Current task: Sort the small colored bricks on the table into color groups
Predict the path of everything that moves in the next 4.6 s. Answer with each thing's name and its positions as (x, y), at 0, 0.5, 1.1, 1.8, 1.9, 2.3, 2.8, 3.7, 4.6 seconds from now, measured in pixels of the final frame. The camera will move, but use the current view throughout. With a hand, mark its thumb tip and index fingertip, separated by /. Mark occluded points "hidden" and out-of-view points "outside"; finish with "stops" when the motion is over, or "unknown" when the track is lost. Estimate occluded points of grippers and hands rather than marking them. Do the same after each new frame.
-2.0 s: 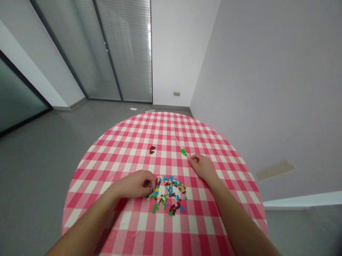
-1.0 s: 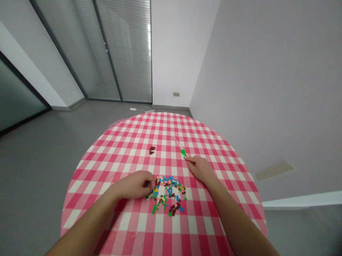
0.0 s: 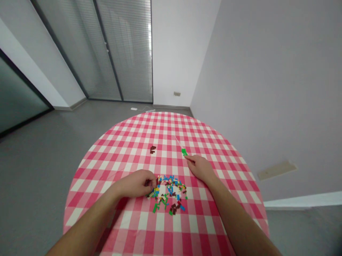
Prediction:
small green brick: hidden hidden hidden hidden hidden (156, 202) (163, 180) (186, 160) (187, 157)
left hand: (148, 189)/(153, 192) (147, 190)/(149, 187) (154, 214)/(155, 210) (151, 204)/(157, 204) (151, 201)/(157, 205) (154, 201)/(158, 207) (160, 181)/(163, 181) (163, 178)/(165, 179) (160, 177)/(163, 179)

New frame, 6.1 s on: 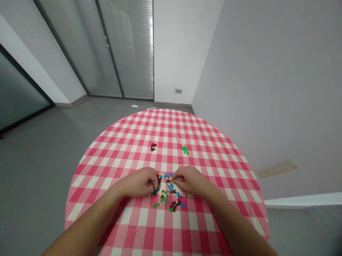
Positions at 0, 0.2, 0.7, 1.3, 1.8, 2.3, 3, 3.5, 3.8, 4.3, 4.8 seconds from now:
small green brick: hidden hidden hidden hidden hidden hidden hidden (157, 196) (158, 168) (161, 165) (166, 166)
left hand: (150, 188)/(157, 193) (149, 190)/(160, 195) (150, 194)/(160, 202) (150, 196)/(156, 201) (155, 195)/(157, 202) (156, 201)/(161, 205) (155, 200)/(161, 205) (157, 195)/(160, 201) (156, 168)/(159, 170) (157, 164)/(159, 164) (155, 171)/(167, 168)
right hand: (176, 181)/(171, 181) (176, 180)/(173, 180) (175, 179)/(172, 180) (174, 178)/(172, 179) (174, 178)/(172, 179) (175, 177)/(173, 178) (175, 177)/(173, 178) (176, 176)/(174, 178) (178, 169)/(176, 171) (178, 167)/(177, 169) (172, 168)/(171, 165)

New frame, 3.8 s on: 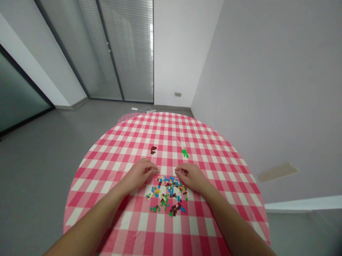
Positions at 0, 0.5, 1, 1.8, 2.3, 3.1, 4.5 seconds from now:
small green brick: (158, 171) (161, 168) (166, 169) (173, 168) (185, 158) stops
left hand: (156, 171)/(159, 173) (157, 167)/(159, 167) (155, 174)/(167, 172) (152, 169)/(159, 169) (152, 169)/(159, 170) (151, 171)/(159, 171) (152, 192)/(156, 193)
right hand: (178, 172)/(176, 174) (178, 170)/(177, 173) (172, 171)/(171, 168) (175, 169)/(173, 171) (187, 159)/(185, 159) (187, 157)/(187, 152) (187, 158)/(185, 159)

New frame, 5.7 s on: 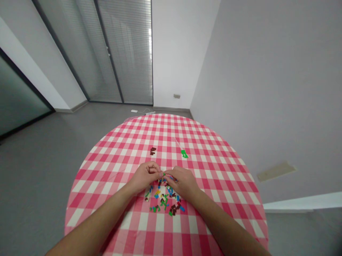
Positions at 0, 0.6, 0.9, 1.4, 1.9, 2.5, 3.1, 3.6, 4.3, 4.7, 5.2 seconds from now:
small green brick: (164, 175) (188, 160) (188, 159) (187, 158) (187, 158) (187, 158) (187, 158) (187, 158) hidden hidden hidden
small blue brick: hidden (151, 191) (151, 191) (151, 191) (152, 188) (158, 169) (160, 168) (160, 168) stops
small blue brick: hidden hidden hidden hidden hidden (173, 179) (173, 180) (172, 170) stops
left hand: (165, 174)/(159, 173) (160, 172)/(156, 171) (157, 171)/(155, 171) (152, 188)/(155, 188) (152, 188)/(155, 191) (157, 170)/(158, 170) (157, 168)/(160, 167) (159, 169)/(161, 167) (158, 171)/(163, 170) stops
right hand: (164, 177)/(163, 175) (190, 161)/(188, 160) (189, 159)/(189, 160) (181, 166)/(178, 166) (176, 178)/(171, 180) (174, 179)/(174, 181) (176, 180)/(174, 182) (174, 170)/(172, 173) (176, 168)/(172, 169) (175, 171)/(170, 161) (174, 172)/(169, 160)

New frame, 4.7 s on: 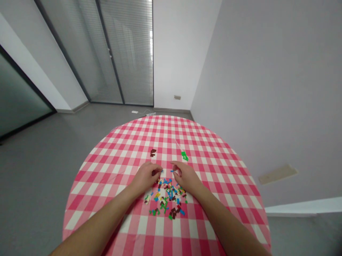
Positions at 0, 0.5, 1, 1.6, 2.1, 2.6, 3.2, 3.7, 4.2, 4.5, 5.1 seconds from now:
small blue brick: hidden hidden hidden hidden (170, 180) (170, 177) (169, 173) (170, 169) (168, 169) stops
left hand: (158, 173)/(162, 173) (158, 173)/(163, 173) (159, 172)/(165, 164) (159, 172)/(165, 162) (159, 171)/(164, 161) (157, 171)/(164, 164) (158, 173)/(165, 163) (160, 173)/(165, 175) (164, 174)/(168, 174) stops
right hand: (175, 173)/(170, 163) (174, 174)/(169, 162) (172, 172)/(167, 160) (173, 172)/(167, 161) (174, 175)/(168, 169) (172, 178)/(169, 179) (168, 174)/(169, 172) (172, 169)/(171, 170) (170, 170)/(169, 171) (171, 172)/(168, 172) (169, 174)/(163, 174)

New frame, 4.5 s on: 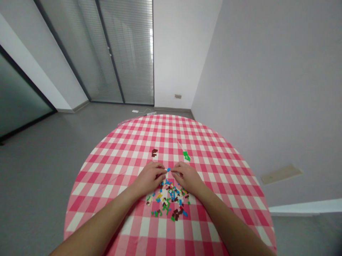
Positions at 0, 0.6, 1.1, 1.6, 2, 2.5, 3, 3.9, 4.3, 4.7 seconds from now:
small blue brick: (168, 170) (168, 169) (167, 164) stops
small blue brick: (169, 170) (169, 169) (167, 165) stops
small blue brick: (170, 169) (169, 168) (168, 164) stops
small blue brick: hidden hidden hidden hidden hidden (175, 180) (175, 172) stops
small blue brick: hidden hidden hidden hidden (154, 194) (154, 194) (154, 194) (157, 187) (155, 178) (154, 173)
left hand: (165, 175)/(169, 175) (162, 174)/(170, 173) (162, 172)/(166, 161) (161, 173)/(164, 156) (161, 172)/(164, 163) (157, 175)/(161, 178) (154, 197)/(152, 194) (155, 189)/(151, 195) (153, 179)/(151, 185) (153, 174)/(152, 178)
right hand: (173, 172)/(170, 172) (171, 175)/(165, 175) (172, 172)/(165, 168) (173, 171)/(165, 166) (182, 181)/(178, 183) (177, 179)/(176, 181) (177, 171)/(176, 173) (174, 173)/(173, 175) (174, 172)/(173, 175) (175, 170)/(172, 172)

